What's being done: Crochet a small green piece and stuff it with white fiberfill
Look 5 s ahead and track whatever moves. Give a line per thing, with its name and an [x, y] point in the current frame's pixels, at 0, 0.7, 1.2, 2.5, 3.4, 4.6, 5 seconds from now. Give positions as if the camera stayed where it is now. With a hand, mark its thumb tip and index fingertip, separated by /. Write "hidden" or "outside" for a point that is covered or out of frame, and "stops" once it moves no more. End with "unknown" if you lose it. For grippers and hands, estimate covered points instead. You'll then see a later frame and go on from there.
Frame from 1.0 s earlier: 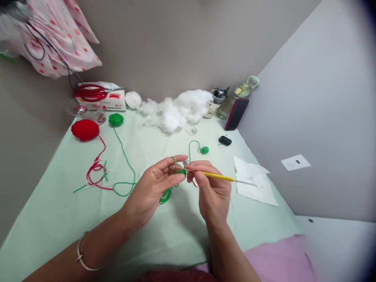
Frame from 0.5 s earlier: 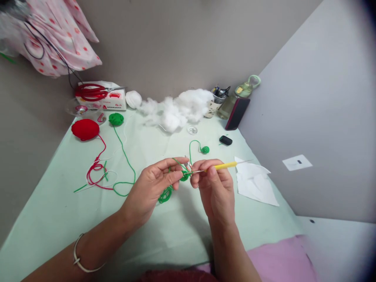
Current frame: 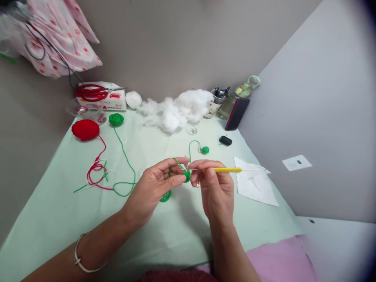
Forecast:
yellow-handled crochet hook: [226, 170] [225, 194] [225, 175] [231, 174] [206, 201] [223, 197] [225, 190]
left hand: [187, 173]/[189, 160] [184, 173]/[184, 158] [187, 174]/[188, 156] [183, 168]/[186, 158] [187, 171]/[186, 157] [183, 171]/[183, 157] [182, 170]/[182, 155]
right hand: [209, 167]/[199, 169] [199, 182]/[188, 181] [205, 172]/[196, 172] [212, 171]/[202, 172] [190, 178]/[183, 172] [200, 184]/[191, 178] [201, 181]/[192, 177]

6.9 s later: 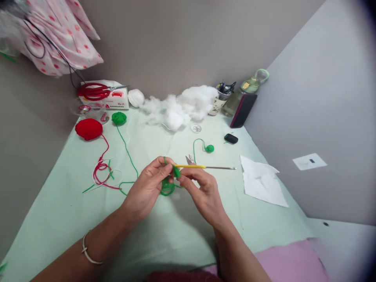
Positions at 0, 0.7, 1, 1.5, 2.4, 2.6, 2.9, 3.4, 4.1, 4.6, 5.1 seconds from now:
yellow-handled crochet hook: [196, 167] [165, 192] [164, 194] [160, 203] [163, 191] [162, 191] [162, 192] [159, 200] stops
small green crochet piece: [177, 172] [170, 179] [169, 177] [168, 175] [166, 171] [166, 173] [166, 172] stops
left hand: [176, 165]/[174, 169] [171, 174]/[165, 174] [169, 176]/[164, 176] [167, 187]/[161, 185] [167, 174]/[166, 170] [168, 175]/[167, 172] [168, 174]/[167, 171] [169, 178]/[163, 180] [166, 176]/[160, 175] [164, 175]/[160, 179] [164, 172]/[164, 175]
right hand: [179, 176]/[178, 185] [174, 174]/[174, 184] [169, 172]/[171, 180] [167, 174]/[171, 186] [173, 166]/[172, 174] [172, 168]/[172, 175] [171, 167]/[173, 174] [169, 170]/[169, 180] [171, 172]/[171, 175] [169, 175]/[170, 177] [166, 179]/[160, 180]

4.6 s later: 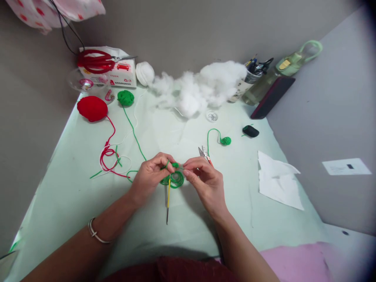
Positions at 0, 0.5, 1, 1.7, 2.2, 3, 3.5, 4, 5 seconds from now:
yellow-handled crochet hook: [169, 194] [170, 196] [170, 195] [168, 198] [168, 203] [171, 206] [170, 203] [171, 205] [171, 199]
small green crochet piece: [176, 165] [177, 165] [176, 166] [172, 169] [174, 171] [177, 173] [175, 172] [178, 174] [180, 171]
right hand: [183, 170]/[184, 172] [180, 173]/[173, 175] [180, 176]/[169, 175] [178, 172]/[171, 174] [178, 173]/[178, 176] [179, 170]/[178, 175] [176, 173]/[176, 172] [179, 170]/[179, 174] [186, 165]/[183, 161]

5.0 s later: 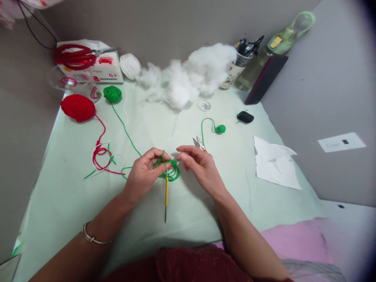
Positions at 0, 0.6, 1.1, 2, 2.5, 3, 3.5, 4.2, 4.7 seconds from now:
yellow-handled crochet hook: [166, 191] [166, 191] [165, 182] [164, 184] [164, 191] [163, 193] [163, 199] [164, 196] [167, 197]
small green crochet piece: [173, 163] [173, 161] [171, 154] [174, 159] [174, 161] [168, 157] [171, 166] stops
left hand: [173, 164]/[167, 161] [171, 164]/[173, 165] [170, 155]/[172, 157] [173, 159]/[171, 157] [171, 166]/[173, 164] [173, 157]/[171, 166] [175, 164]/[170, 164] [169, 163]/[170, 168] [173, 163]/[169, 164]
right hand: [178, 155]/[176, 153] [176, 153]/[179, 157] [176, 158]/[165, 156] [175, 153]/[177, 160] [177, 154]/[178, 160] [174, 163]/[167, 164] [173, 161]/[172, 165] [173, 160]/[169, 165] [170, 162]/[172, 166]

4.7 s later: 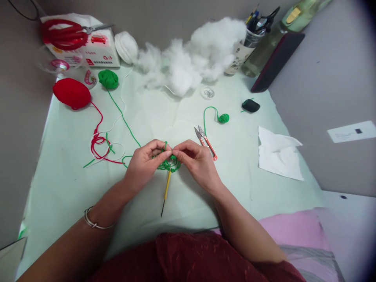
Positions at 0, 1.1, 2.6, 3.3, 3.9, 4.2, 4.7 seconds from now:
yellow-handled crochet hook: [167, 186] [164, 172] [166, 179] [166, 180] [166, 186] stops
small green crochet piece: [173, 157] [162, 150] [169, 154] [167, 155] [172, 156] stops
left hand: [173, 151]/[170, 153] [163, 149]/[163, 138] [169, 150]/[173, 154] [170, 152]/[167, 152] [168, 153]/[172, 158] stops
right hand: [171, 151]/[172, 155] [171, 156]/[174, 158] [172, 150]/[170, 153] [171, 152]/[165, 153] [173, 149]/[172, 154] stops

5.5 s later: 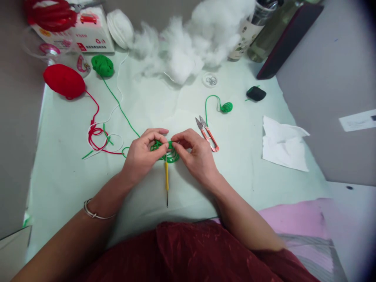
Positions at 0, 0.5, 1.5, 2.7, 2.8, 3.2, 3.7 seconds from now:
right hand: [174, 144]/[171, 146] [173, 144]/[169, 146] [175, 145]/[175, 147] [173, 145]/[172, 146] [173, 145]/[172, 146] [171, 144]/[171, 143] [174, 139]/[177, 140]

